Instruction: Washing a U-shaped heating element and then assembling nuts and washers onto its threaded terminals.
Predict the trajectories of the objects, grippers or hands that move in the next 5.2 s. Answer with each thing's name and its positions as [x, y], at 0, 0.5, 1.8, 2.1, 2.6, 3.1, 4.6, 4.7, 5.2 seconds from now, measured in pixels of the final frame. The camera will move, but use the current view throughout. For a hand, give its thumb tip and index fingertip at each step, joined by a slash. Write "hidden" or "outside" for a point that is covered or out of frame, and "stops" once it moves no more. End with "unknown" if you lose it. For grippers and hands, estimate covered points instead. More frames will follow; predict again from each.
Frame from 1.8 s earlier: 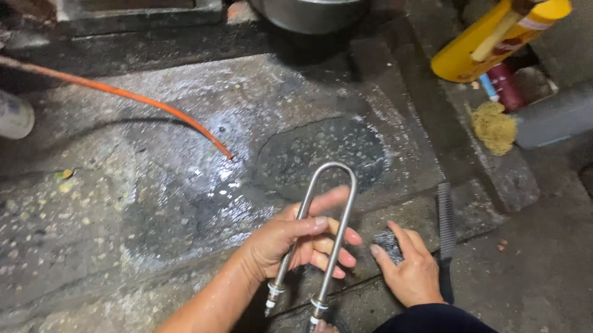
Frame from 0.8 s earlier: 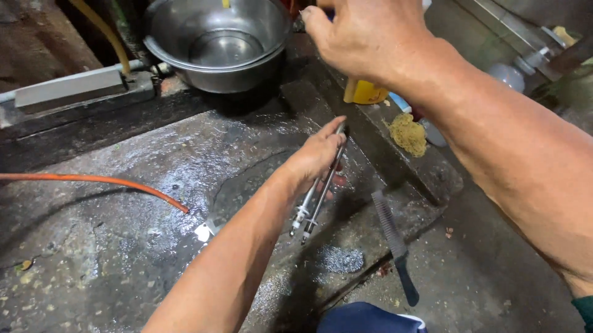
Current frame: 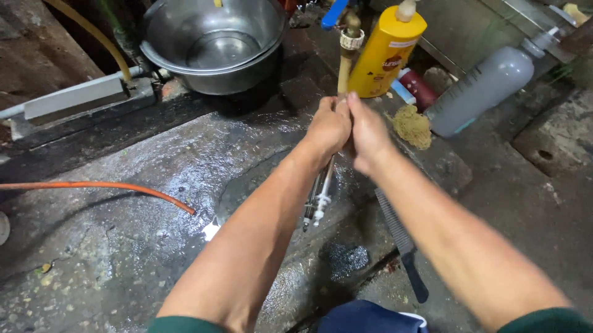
U-shaped metal heating element: [328, 162] [321, 165] [332, 162] [308, 164] [356, 162] [357, 158] [353, 159] [357, 158] [346, 157]
left hand: [348, 98]/[345, 101] [347, 99]/[329, 92] [332, 114]/[337, 120] [292, 104]/[299, 114] [383, 105]/[359, 112] [337, 94]/[353, 110] [334, 98]/[349, 107] [335, 95]/[357, 107] [342, 106]/[366, 122]
right hand: [354, 92]/[338, 96] [338, 96]/[324, 105] [345, 111]/[337, 123] [305, 103]/[298, 121] [366, 117]/[354, 129] [372, 173]/[359, 174] [369, 200]/[379, 177] [377, 198]/[375, 183] [370, 193]/[357, 187]

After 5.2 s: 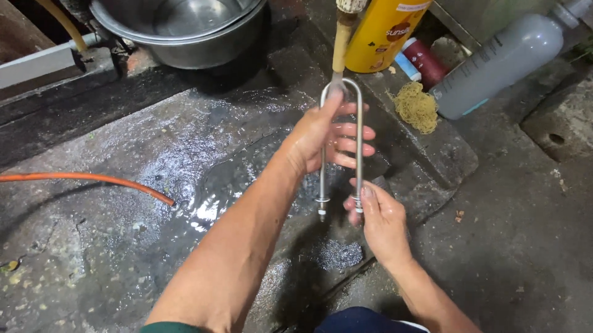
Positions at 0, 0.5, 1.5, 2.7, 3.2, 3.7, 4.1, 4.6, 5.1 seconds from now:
U-shaped metal heating element: [341, 146] [279, 151] [338, 161] [263, 157] [89, 204] [7, 225] outside outside outside
left hand: [337, 87]/[365, 105] [249, 96]/[290, 114] [338, 99]/[338, 96] [267, 104]/[278, 111] [44, 138]/[104, 135] outside outside outside outside
right hand: [367, 188]/[353, 180] [302, 76]/[293, 81] [356, 172]/[349, 159] outside outside [56, 185]/[60, 184] [49, 218]/[68, 226] [95, 219]/[98, 202] [80, 231]/[85, 210]

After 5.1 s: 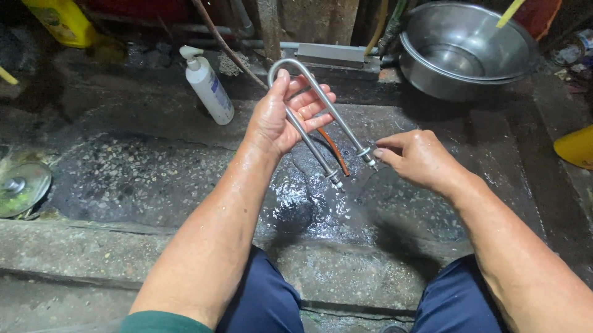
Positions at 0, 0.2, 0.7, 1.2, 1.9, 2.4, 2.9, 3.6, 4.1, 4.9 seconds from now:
U-shaped metal heating element: [318, 120] [319, 122] [321, 122] [345, 133] [347, 126] [355, 110] [373, 138] [374, 135] [371, 142] [374, 148]
left hand: [283, 70]/[310, 77] [285, 70]/[313, 77] [294, 71]/[319, 78] [356, 105]/[355, 95] [363, 108]/[359, 89] [361, 92]/[359, 93] [363, 117]/[369, 112] [345, 105]/[354, 106] [342, 126]/[350, 109] [359, 121]/[363, 111]
right hand: [379, 150]/[376, 142] [379, 151]/[377, 143] [383, 150]/[379, 141] [365, 141]/[357, 152] [361, 142]/[359, 147] [362, 130]/[365, 132] [384, 120]/[372, 122] [385, 117]/[373, 120] [379, 119]/[368, 124] [381, 121]/[366, 128]

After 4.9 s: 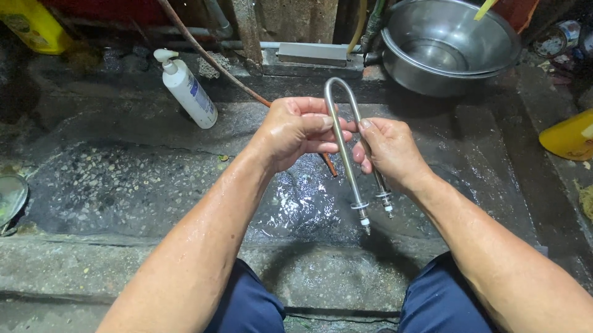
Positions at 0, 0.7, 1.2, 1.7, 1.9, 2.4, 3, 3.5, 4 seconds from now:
U-shaped metal heating element: [355, 150] [370, 162] [385, 163] [384, 165] [385, 164] [379, 165] [351, 163] [355, 135] [334, 121]
left hand: [336, 123]/[341, 112] [317, 112]/[313, 92] [318, 133]/[324, 135] [305, 128]/[322, 128] [306, 127]/[326, 123] [316, 115]/[324, 111] [309, 110]/[319, 114] [333, 113]/[350, 136] [339, 120]/[342, 127]
right hand: [361, 121]/[347, 129] [346, 141]/[334, 156] [342, 161]/[328, 178] [342, 163]/[325, 179] [344, 161]/[325, 178] [338, 162]/[326, 172] [350, 133]/[348, 135] [367, 109]/[356, 117] [349, 125]/[342, 116]

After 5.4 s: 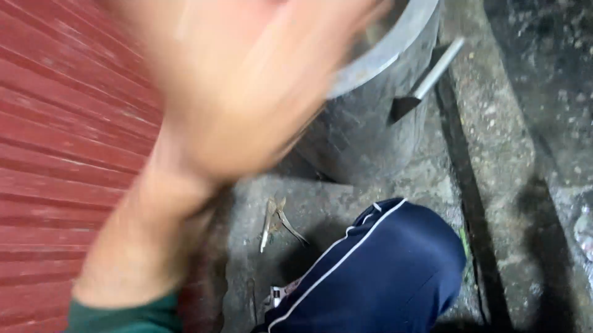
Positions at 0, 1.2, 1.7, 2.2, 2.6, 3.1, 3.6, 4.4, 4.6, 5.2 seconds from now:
U-shaped metal heating element: hidden hidden [550, 195] [523, 196] stops
small metal nut: hidden hidden hidden [436, 196] [491, 219] [500, 205] [478, 204] [486, 221] [486, 223] [481, 228]

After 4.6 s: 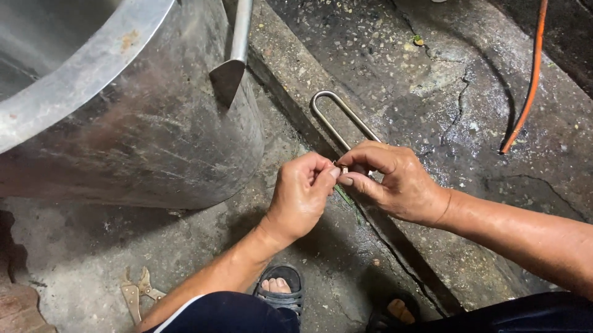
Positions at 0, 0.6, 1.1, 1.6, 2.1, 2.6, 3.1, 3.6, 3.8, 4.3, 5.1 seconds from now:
U-shaped metal heating element: [346, 128] [346, 128] [346, 128] [346, 128] [346, 128] [346, 128] [346, 128] [346, 128] [346, 128] [346, 128] [336, 175]
small metal nut: [342, 169] [343, 178] [342, 187] [342, 187] [343, 183] [338, 185] [329, 181] [330, 190] [341, 194] [408, 141] [420, 150]
left hand: [335, 169]/[337, 177] [309, 180]/[308, 191] [335, 185]/[336, 181] [335, 188]/[336, 192] [305, 200]/[306, 168] [336, 195]/[333, 181] [324, 184]/[324, 178] [327, 186]/[327, 188] [338, 187]/[337, 199] [341, 158]/[354, 146] [353, 169]/[370, 160]
right hand: [339, 177]/[339, 165] [343, 191]/[344, 173] [340, 196]/[339, 182] [341, 198]/[340, 184] [350, 192]/[342, 179] [347, 193]/[337, 177] [348, 177]/[347, 176] [335, 208]/[326, 179] [340, 199]/[330, 182] [410, 137]/[406, 131] [419, 160]/[416, 141]

